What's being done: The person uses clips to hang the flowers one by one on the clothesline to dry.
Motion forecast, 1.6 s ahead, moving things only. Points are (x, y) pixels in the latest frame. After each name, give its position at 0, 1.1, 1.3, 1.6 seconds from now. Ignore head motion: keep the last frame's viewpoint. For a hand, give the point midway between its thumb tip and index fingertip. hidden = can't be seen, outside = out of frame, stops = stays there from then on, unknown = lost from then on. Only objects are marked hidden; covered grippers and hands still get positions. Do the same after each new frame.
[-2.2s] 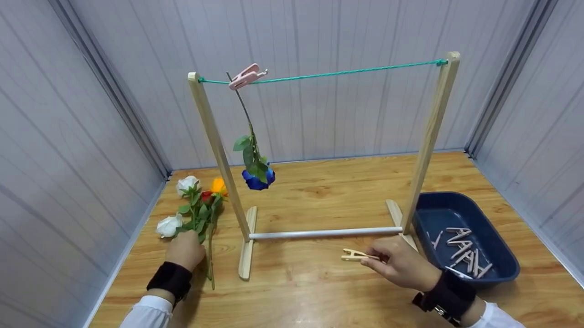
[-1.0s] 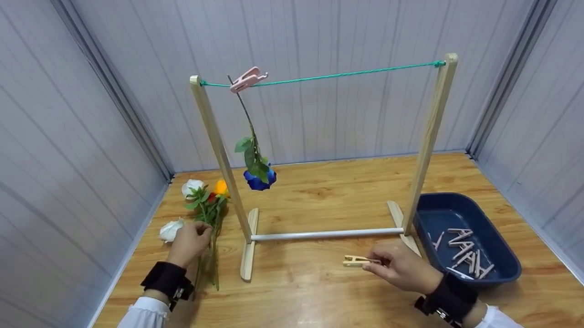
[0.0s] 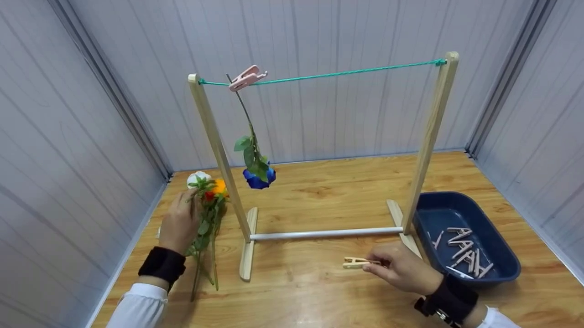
white artificial rose: (198, 191) (249, 233) (257, 233) hidden
yellow plastic clip: (358, 262) (355, 236) (355, 228) hidden
left hand: (195, 194) (239, 190) (246, 186) unknown
right hand: (363, 267) (363, 241) (363, 234) unknown

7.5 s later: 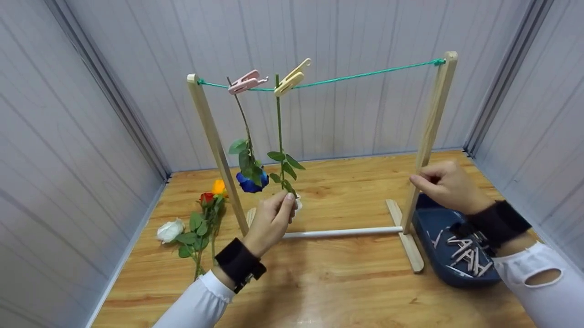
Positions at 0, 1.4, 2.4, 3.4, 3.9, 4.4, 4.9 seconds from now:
pink plastic clip: (437, 239) hidden (446, 182) (348, 230) (342, 237) (343, 241) (340, 247)
left hand: (292, 202) (310, 248) (315, 249) (337, 235) (336, 240) (335, 245) (337, 249)
right hand: (419, 184) (434, 237) (449, 191) (359, 234) (345, 241) (343, 238) (341, 246)

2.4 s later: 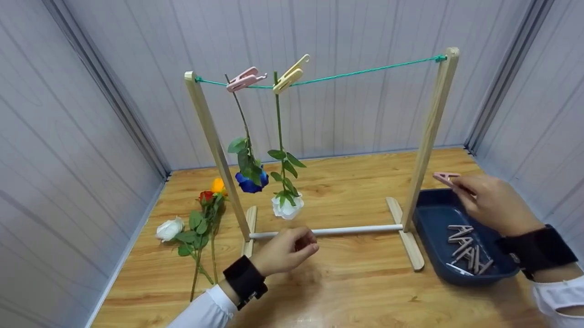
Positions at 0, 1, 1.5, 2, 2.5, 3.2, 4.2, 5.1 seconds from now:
pink plastic clip: (446, 179) (349, 228) (342, 235) (344, 239) (340, 245) (349, 238) (359, 246) (359, 247)
left hand: (315, 246) (338, 232) (337, 238) (335, 243) (337, 247) (298, 242) (218, 245) (211, 248)
right hand: (449, 188) (359, 232) (345, 239) (343, 236) (342, 244) (353, 243) (365, 252) (365, 253)

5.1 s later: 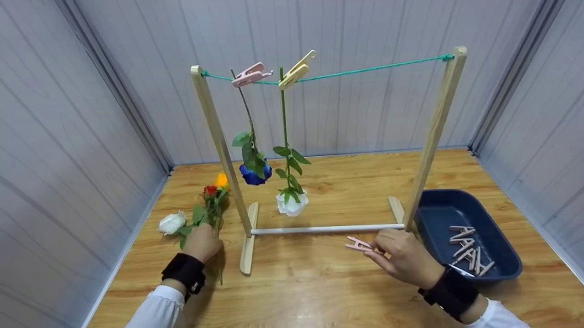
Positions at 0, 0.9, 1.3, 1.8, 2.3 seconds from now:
pink plastic clip: (360, 245) (360, 246) (360, 247) (361, 236) (363, 216)
orange artificial rose: (218, 208) (219, 198) (220, 194) (212, 200) (244, 213)
left hand: (212, 243) (213, 206) (206, 188) (198, 174) (243, 171)
right hand: (366, 252) (365, 252) (366, 252) (368, 242) (370, 222)

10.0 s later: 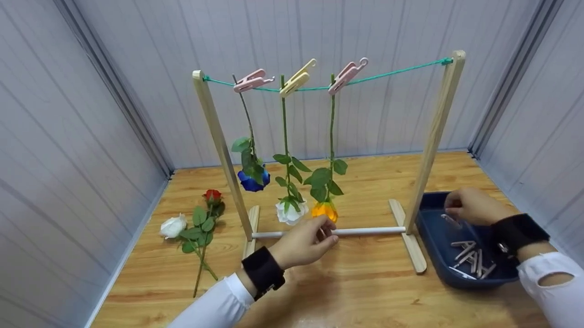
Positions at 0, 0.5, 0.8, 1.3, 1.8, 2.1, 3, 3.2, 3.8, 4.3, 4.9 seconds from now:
pale pink plastic clip: (451, 220) (429, 215) (405, 218) (374, 225) (371, 228) (363, 228) (356, 248) (354, 245) (364, 242) (366, 245) (365, 249)
left hand: (334, 234) (341, 226) (346, 223) (358, 223) (362, 230) (352, 231) (345, 248) (334, 242) (265, 230) (223, 231) (204, 250)
right hand: (443, 211) (422, 203) (400, 205) (376, 214) (369, 217) (367, 215) (357, 251) (360, 249) (369, 247) (371, 250) (372, 254)

